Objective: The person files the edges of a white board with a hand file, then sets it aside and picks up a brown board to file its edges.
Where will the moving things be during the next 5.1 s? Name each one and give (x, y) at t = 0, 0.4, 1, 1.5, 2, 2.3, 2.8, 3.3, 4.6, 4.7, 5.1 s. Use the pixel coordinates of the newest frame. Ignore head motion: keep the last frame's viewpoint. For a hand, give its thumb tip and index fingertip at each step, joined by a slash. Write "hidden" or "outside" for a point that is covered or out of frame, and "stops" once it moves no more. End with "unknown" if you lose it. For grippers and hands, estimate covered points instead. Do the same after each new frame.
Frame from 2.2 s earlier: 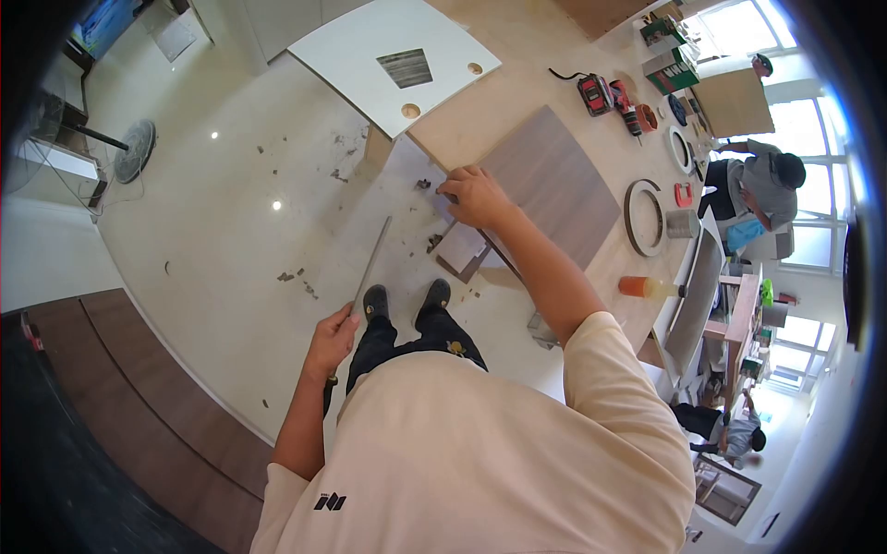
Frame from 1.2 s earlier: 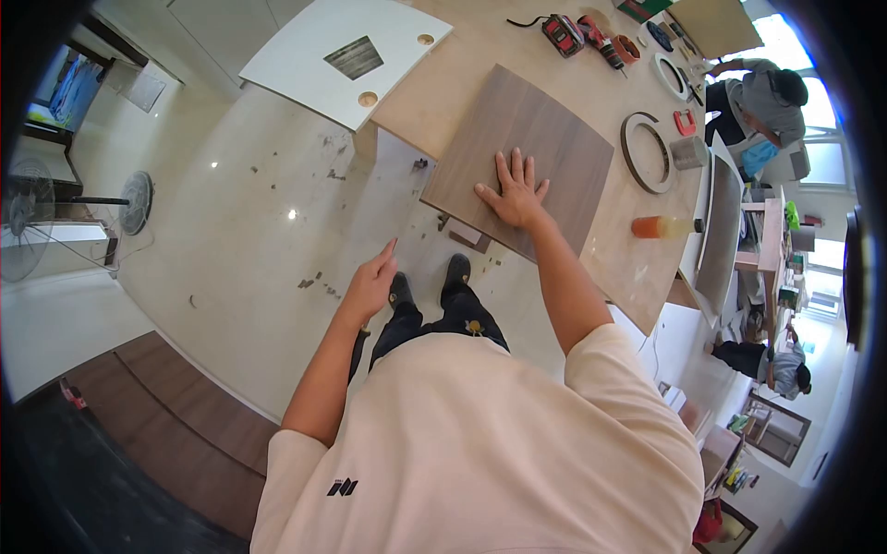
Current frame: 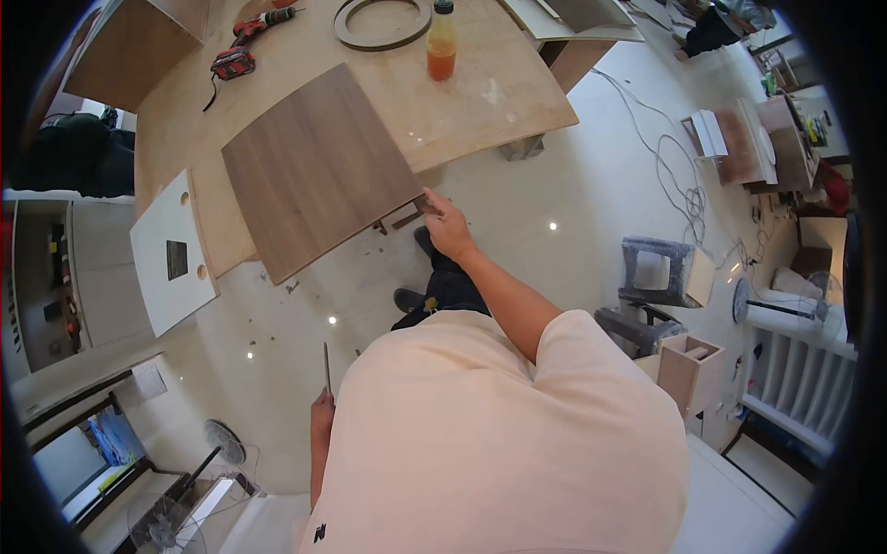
brown wood-grain board: (316, 169) (307, 174) (270, 200) (267, 182) (286, 176) (287, 175) (289, 174) (294, 174) (296, 174) stops
flat metal hand file: (327, 374) (313, 363) (297, 361) (286, 321) (290, 230) (288, 272) (299, 249) (320, 221) (345, 258) (355, 202) (367, 238)
left hand: (330, 389)/(328, 381) (326, 383)/(323, 380) (318, 376)/(310, 372) (307, 341)/(285, 335) (310, 271)/(294, 255) (308, 309)/(295, 295) (317, 284)/(304, 268) (336, 268)/(323, 250) (371, 293)/(352, 278) (375, 240)/(359, 223) (392, 271)/(373, 255)
right hand: (428, 215)/(424, 189) (422, 220)/(418, 194) (366, 255)/(335, 224) (319, 234)/(296, 208) (300, 150)/(308, 119) (300, 150)/(306, 119) (321, 155)/(330, 111) (334, 153)/(336, 110) (324, 133)/(315, 133) (329, 133)/(316, 134) (326, 129)/(320, 128)

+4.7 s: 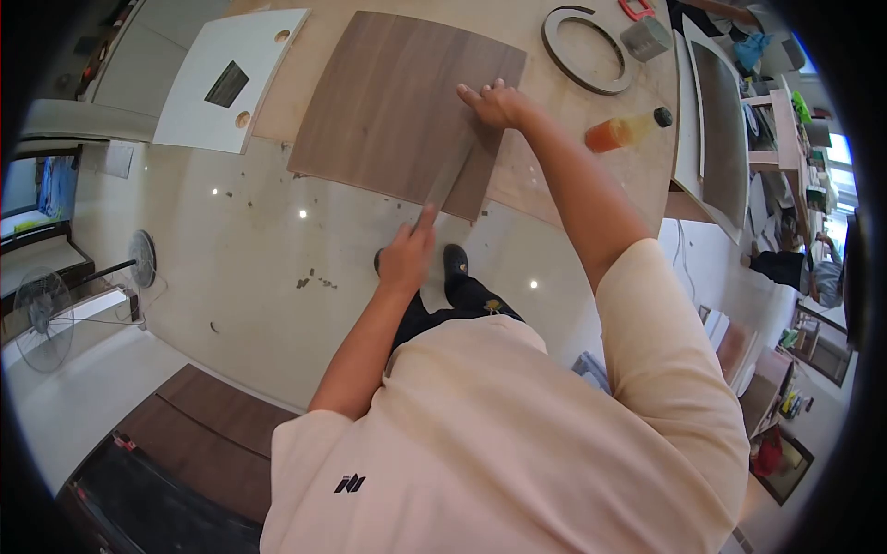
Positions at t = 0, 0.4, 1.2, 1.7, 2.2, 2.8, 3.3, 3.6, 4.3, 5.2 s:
flat metal hand file: (442, 186) (425, 224) (441, 235) (452, 231) (433, 230) (492, 190) (451, 179) (379, 199) (336, 192) (310, 176)
left hand: (431, 233)/(430, 207) (422, 269)/(418, 243) (438, 288)/(433, 264) (448, 283)/(441, 258) (436, 265)/(432, 240) (469, 241)/(470, 212) (434, 231)/(433, 203) (376, 241)/(372, 215) (328, 238)/(325, 213) (302, 227)/(298, 204)
right hand: (471, 104)/(457, 91) (467, 94)/(459, 84) (455, 94)/(462, 89) (459, 92)/(465, 86) (461, 91)/(465, 84) (467, 92)/(459, 84) (463, 93)/(486, 83) (465, 107)/(489, 91) (461, 103)/(499, 91) (459, 102)/(503, 103)

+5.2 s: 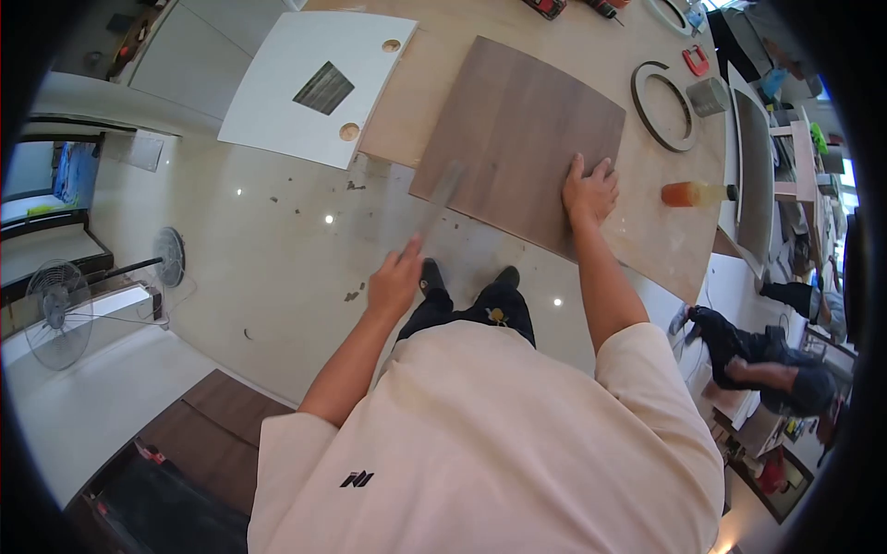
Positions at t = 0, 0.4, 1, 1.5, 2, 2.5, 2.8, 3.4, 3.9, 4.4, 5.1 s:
flat metal hand file: (434, 208) (448, 187) (407, 202) (429, 178) (449, 168) (479, 180) (439, 204) (470, 180) (441, 188) (416, 200) (451, 167)
left hand: (422, 259)/(420, 236) (431, 235)/(430, 208) (397, 251)/(395, 227) (416, 229)/(416, 204) (431, 220)/(431, 193) (458, 231)/(461, 203) (423, 255)/(424, 230) (452, 224)/(454, 198) (426, 237)/(426, 211) (409, 248)/(408, 222) (434, 219)/(433, 194)

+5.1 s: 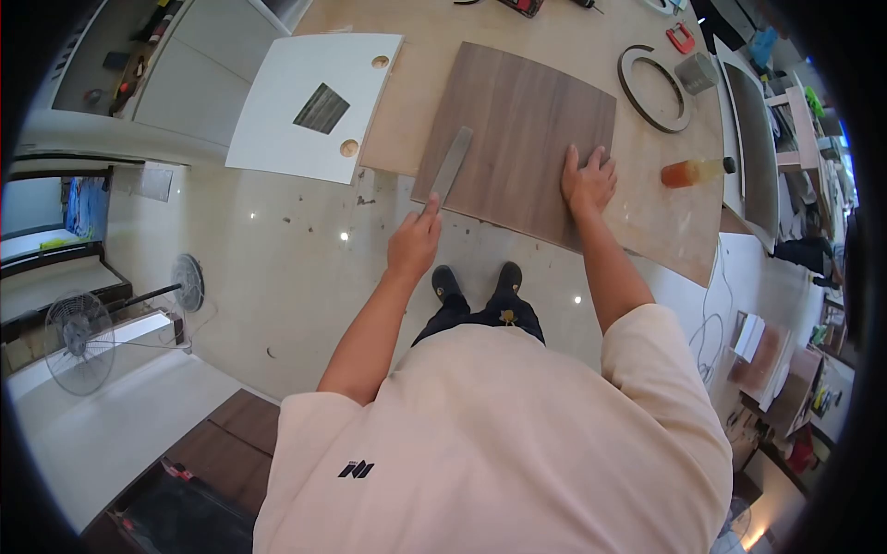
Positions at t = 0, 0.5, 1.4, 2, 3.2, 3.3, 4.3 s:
flat metal hand file: (448, 172) (448, 174) (413, 196) (415, 196) (418, 187) (425, 180) (414, 212)
left hand: (436, 223)/(434, 200) (434, 219)/(431, 196) (404, 246)/(400, 220) (406, 244)/(404, 221) (411, 238)/(409, 215) (416, 230)/(414, 206) (408, 258)/(394, 243)

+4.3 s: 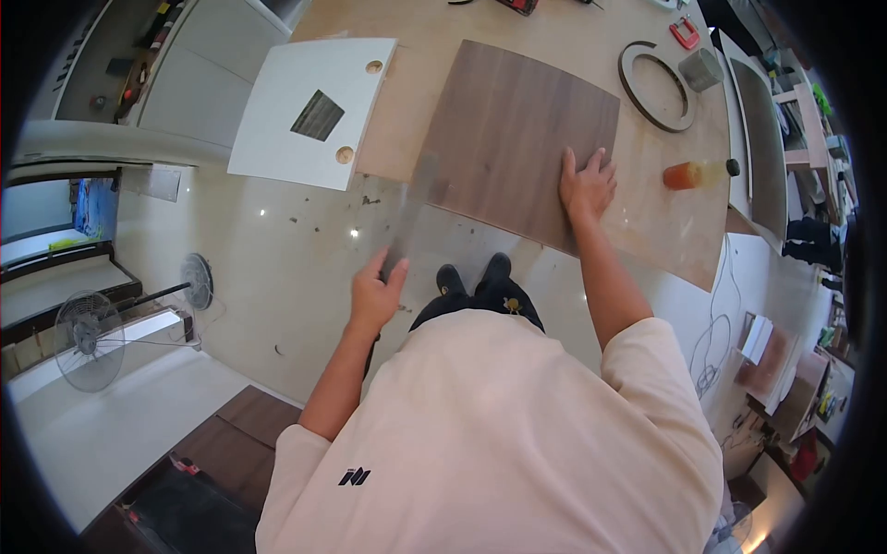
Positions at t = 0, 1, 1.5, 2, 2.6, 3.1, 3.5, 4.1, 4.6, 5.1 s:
brown wood-grain board: (520, 141) (499, 135) stops
flat metal hand file: (406, 219) (415, 228) (427, 228) (449, 217) (477, 188) (460, 189) (449, 183) (395, 210) (403, 196) (414, 175)
left hand: (400, 264)/(387, 250) (401, 257)/(395, 281) (422, 256)/(416, 279) (435, 250)/(427, 271) (462, 219)/(452, 242) (448, 218)/(440, 242) (432, 218)/(427, 242) (389, 241)/(388, 267) (397, 228)/(393, 252) (406, 207)/(402, 231)
right hand: (567, 153)/(604, 152) (551, 139)/(585, 136) stops

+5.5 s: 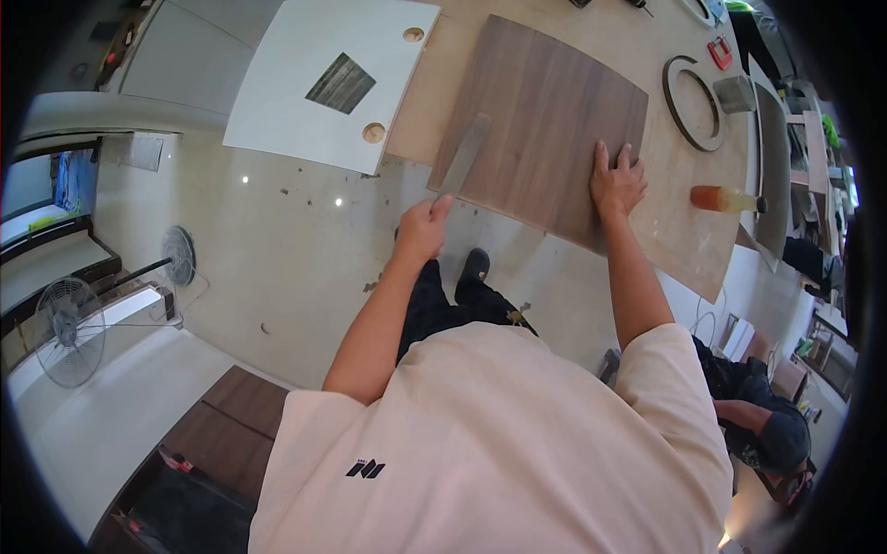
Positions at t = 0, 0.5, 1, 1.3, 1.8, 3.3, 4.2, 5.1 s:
flat metal hand file: (460, 165) (463, 164) (440, 185) (471, 164) (435, 183) (516, 188) (490, 190) (455, 200)
left hand: (449, 199)/(440, 224) (450, 197)/(437, 224) (427, 221)/(421, 248) (455, 195)/(443, 222) (426, 216)/(418, 245) (496, 221)/(480, 241) (475, 226)/(462, 250) (449, 237)/(442, 262)

